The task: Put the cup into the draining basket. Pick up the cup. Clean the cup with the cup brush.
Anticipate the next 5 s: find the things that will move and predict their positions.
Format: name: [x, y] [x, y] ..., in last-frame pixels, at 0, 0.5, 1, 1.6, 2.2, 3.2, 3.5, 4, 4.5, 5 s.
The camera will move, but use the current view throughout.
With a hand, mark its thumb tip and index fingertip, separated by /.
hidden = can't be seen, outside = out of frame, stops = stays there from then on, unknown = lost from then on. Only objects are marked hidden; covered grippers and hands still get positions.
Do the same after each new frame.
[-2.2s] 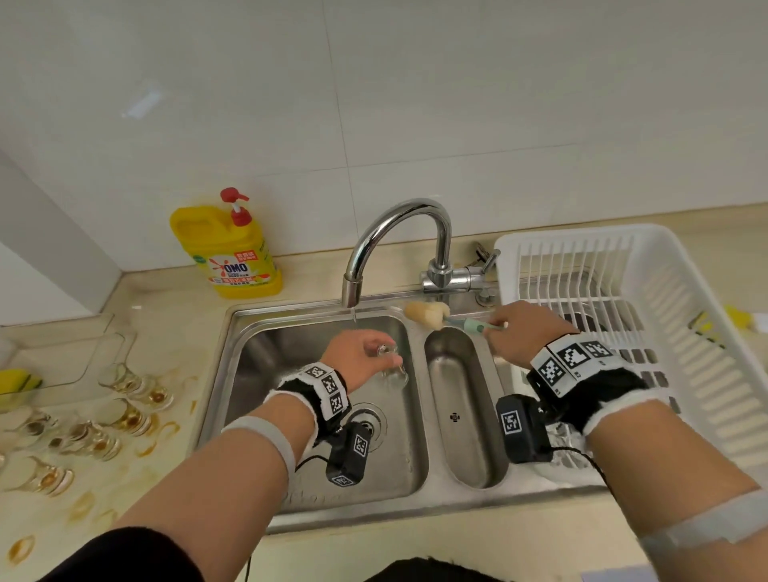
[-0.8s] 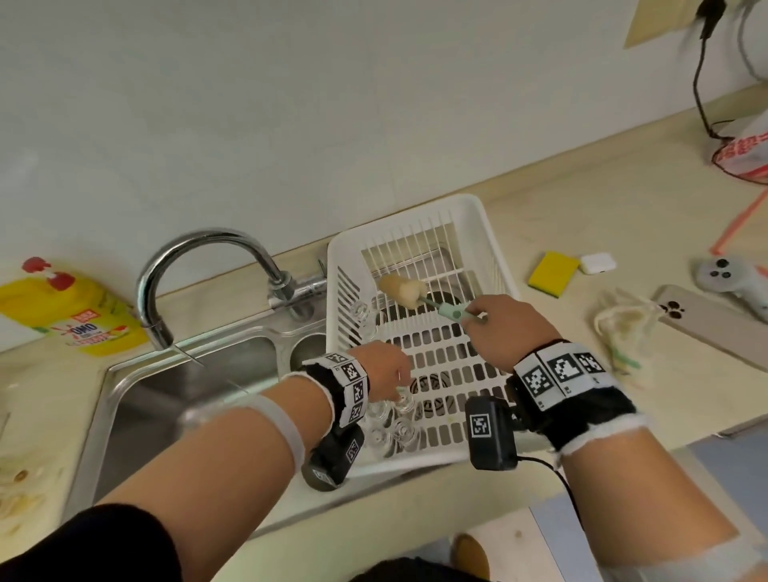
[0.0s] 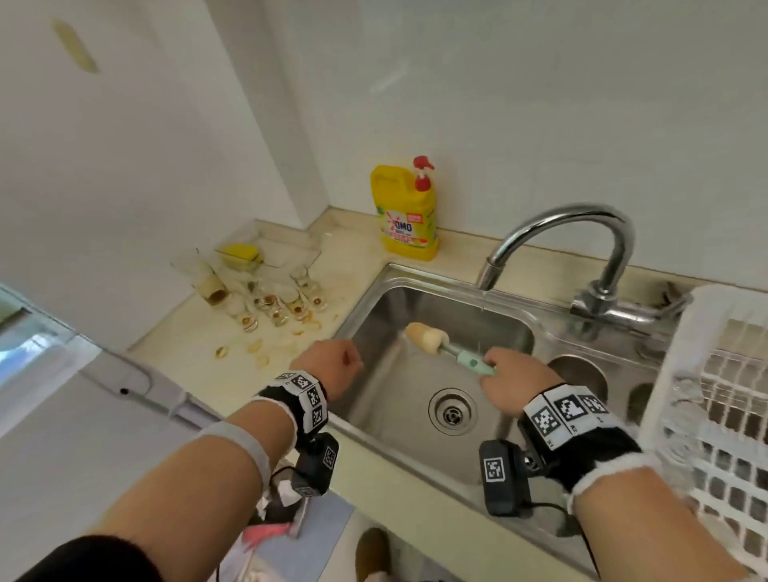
cup brush with sponge head and green handle: [449, 349] [369, 304] [372, 301] [466, 318] [524, 334] [495, 315] [496, 318] [499, 321] [498, 315] [507, 324]
small clear glass cup: [294, 305] [294, 305] [291, 294] [403, 326] [472, 328] [463, 313] [466, 309] [465, 312] [469, 311] [474, 313]
left hand: [359, 362]/[357, 363] [292, 311]/[274, 287] [296, 299]/[286, 286] [416, 327]/[412, 308] [473, 339]/[486, 317] [457, 292]/[463, 303] [458, 299]/[465, 302] [459, 296]/[466, 300] [467, 293]/[467, 306] [468, 298]/[477, 302]
right hand: [481, 375]/[479, 371] [391, 327]/[389, 330] [393, 320]/[392, 322] [496, 336]/[494, 341] [563, 344]/[554, 343] [525, 323]/[525, 331] [524, 328]/[532, 348] [532, 332]/[540, 352] [526, 324]/[536, 324] [539, 333]/[547, 353]

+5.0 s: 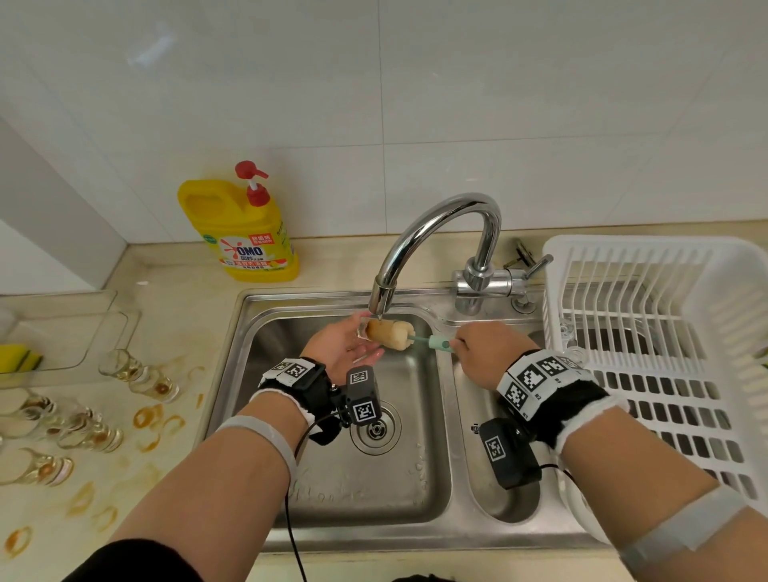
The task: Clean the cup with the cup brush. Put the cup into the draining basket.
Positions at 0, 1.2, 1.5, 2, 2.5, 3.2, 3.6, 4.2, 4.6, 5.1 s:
cup brush with sponge head and green handle: [416, 338] [407, 330] [411, 330] [410, 330] [445, 332] [481, 337] [648, 379] [755, 386] [745, 367] [648, 353]
small clear glass cup: [373, 330] [362, 326] [361, 327] [368, 329] [382, 339] [416, 368] [553, 353] [668, 403] [658, 420] [678, 429]
left hand: [364, 320]/[373, 319] [357, 315]/[361, 330] [354, 314]/[362, 327] [360, 317]/[368, 331] [373, 326]/[368, 320] [414, 343]/[400, 339] [558, 361]/[553, 333] [653, 405]/[640, 383] [643, 417]/[622, 396] [573, 378]/[561, 391]
right hand: [452, 339]/[464, 356] [439, 334]/[445, 331] [444, 327]/[451, 336] [442, 330]/[448, 329] [477, 343]/[481, 356] [514, 364]/[508, 366] [680, 440]/[669, 423] outside outside/[767, 409] [681, 385]/[689, 400]

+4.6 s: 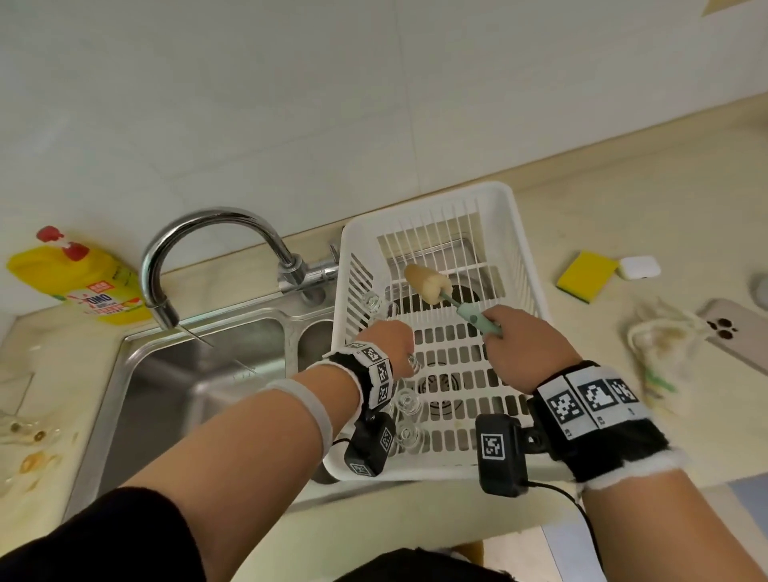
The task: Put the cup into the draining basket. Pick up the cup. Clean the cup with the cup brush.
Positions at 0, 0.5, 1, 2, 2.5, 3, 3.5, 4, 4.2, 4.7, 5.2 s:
cup brush with sponge head and green handle: [452, 300] [362, 309] [145, 404] [120, 390] [210, 353] [225, 344] [203, 347] [215, 347] stops
small clear glass cup: [29, 433] [29, 433] [29, 433] [71, 400] [189, 361] [212, 356] [204, 357] [206, 355] [203, 352] [200, 351] [196, 348]
left hand: [414, 364]/[407, 349] [313, 346]/[307, 359] [52, 468]/[46, 467] [71, 398]/[79, 398] [171, 369]/[184, 367] [191, 350]/[212, 354] [185, 343]/[202, 350] [187, 344]/[206, 348] [184, 338]/[202, 341] [183, 339]/[202, 348] [178, 342]/[197, 348]
right hand: [490, 333]/[480, 332] [390, 330]/[403, 342] [180, 413]/[191, 414] [138, 402]/[149, 408] [234, 362]/[237, 365] [249, 343]/[250, 345] [226, 339]/[230, 341] [243, 341]/[246, 341] [237, 342]/[243, 338] [235, 339]/[236, 331] [237, 337]/[248, 339]

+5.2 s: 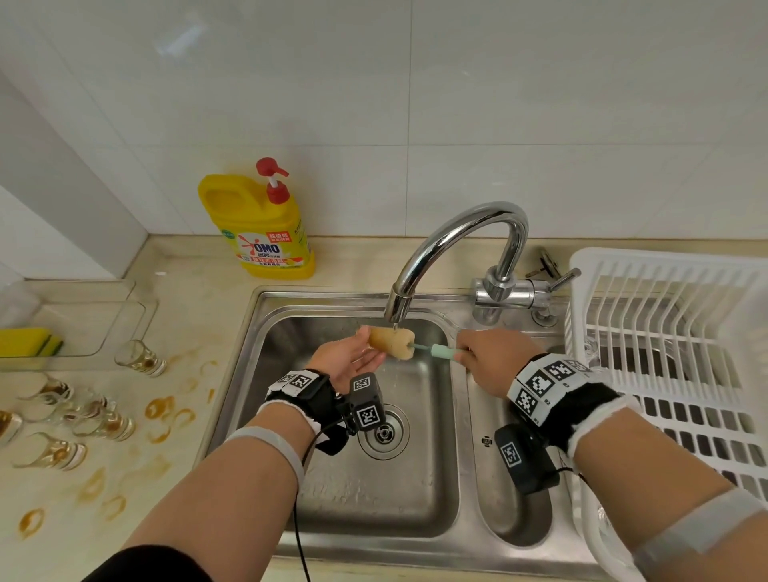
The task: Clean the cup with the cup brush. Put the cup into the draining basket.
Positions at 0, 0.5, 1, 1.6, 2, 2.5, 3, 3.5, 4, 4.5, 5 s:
cup brush with sponge head and green handle: [418, 347] [418, 342] [429, 349] [429, 348] [430, 348] [465, 349] [504, 360] [706, 407] outside outside [665, 373]
small clear glass cup: [374, 338] [376, 341] [373, 343] [386, 340] [388, 346] [390, 345] [406, 357] [550, 380] [699, 399] [665, 411] hidden
left hand: [368, 329]/[374, 338] [373, 324]/[378, 343] [368, 324]/[371, 331] [385, 333]/[385, 335] [388, 326]/[390, 348] [387, 335]/[376, 325] [412, 333]/[406, 322] [548, 376]/[552, 351] [678, 399]/[675, 375] [654, 413]/[648, 384] [566, 389]/[555, 388]
right hand: [456, 350]/[465, 356] [459, 347]/[455, 337] [468, 358]/[474, 352] [465, 350]/[475, 367] [463, 353]/[464, 346] [498, 356]/[503, 364] [541, 378]/[546, 387] [763, 451]/[746, 453] outside outside [706, 407]/[695, 413]

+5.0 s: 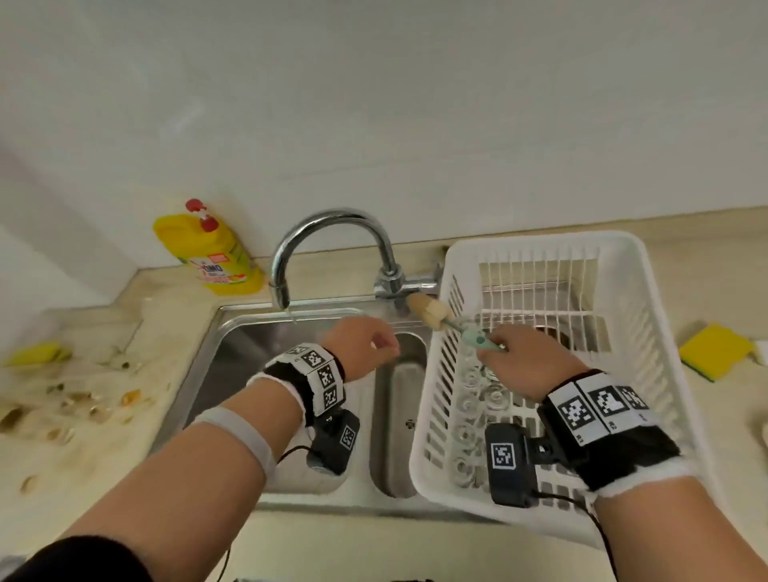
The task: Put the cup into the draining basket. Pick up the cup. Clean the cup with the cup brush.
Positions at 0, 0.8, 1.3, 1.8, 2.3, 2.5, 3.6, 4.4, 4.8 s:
cup brush with sponge head and green handle: [454, 324] [160, 381] [161, 371] [209, 352] [310, 338] [308, 331] [307, 335] [310, 332] [308, 326]
small clear glass cup: [81, 412] [81, 412] [79, 412] [154, 373] [276, 343] [282, 334] [288, 332] [290, 328] [282, 327]
left hand: [396, 349]/[393, 350] [94, 431]/[62, 433] [96, 408]/[89, 416] [174, 373]/[159, 373] [271, 353]/[278, 338] [271, 335]/[283, 335] [281, 320]/[291, 326] [283, 319]/[294, 324] [275, 313]/[286, 330]
right hand: [480, 347]/[483, 355] [182, 399]/[182, 400] [178, 390]/[179, 393] [232, 367]/[230, 368] [339, 344]/[335, 345] [329, 333]/[335, 340] [331, 335]/[345, 349] [332, 333]/[343, 342] [331, 331]/[335, 326]

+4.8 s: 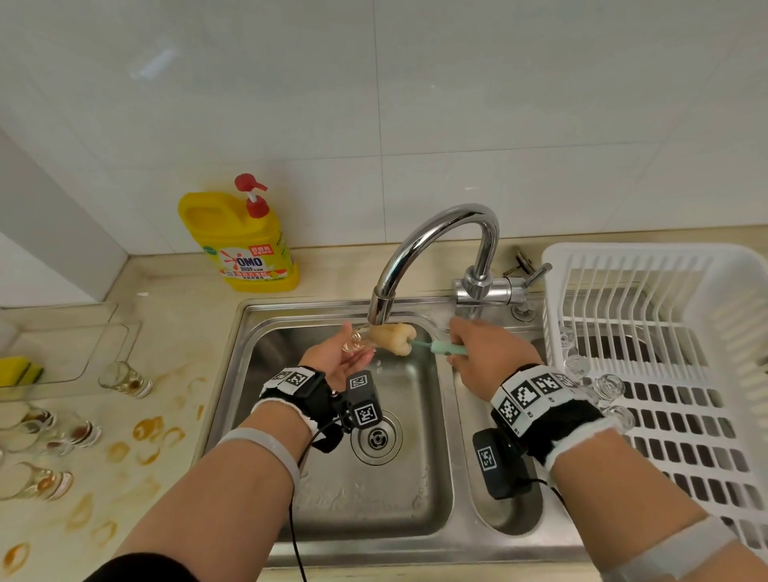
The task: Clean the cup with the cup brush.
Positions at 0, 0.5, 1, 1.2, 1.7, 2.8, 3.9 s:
cup brush with sponge head and green handle: [418, 343] [406, 342] [409, 338] [408, 337] [417, 340] [452, 334] [452, 361]
small clear glass cup: [362, 338] [371, 349] [365, 351] [373, 350] [372, 338] [393, 347] [373, 340]
left hand: [354, 322]/[363, 341] [365, 335]/[375, 355] [352, 333]/[370, 355] [366, 333]/[371, 354] [362, 334]/[372, 336] [386, 338]/[379, 326] [358, 336]/[372, 352]
right hand: [449, 351]/[456, 346] [443, 342]/[448, 345] [451, 336]/[444, 339] [454, 331]/[451, 335] [445, 342]/[457, 357] [483, 361]/[475, 359] [469, 390]/[470, 386]

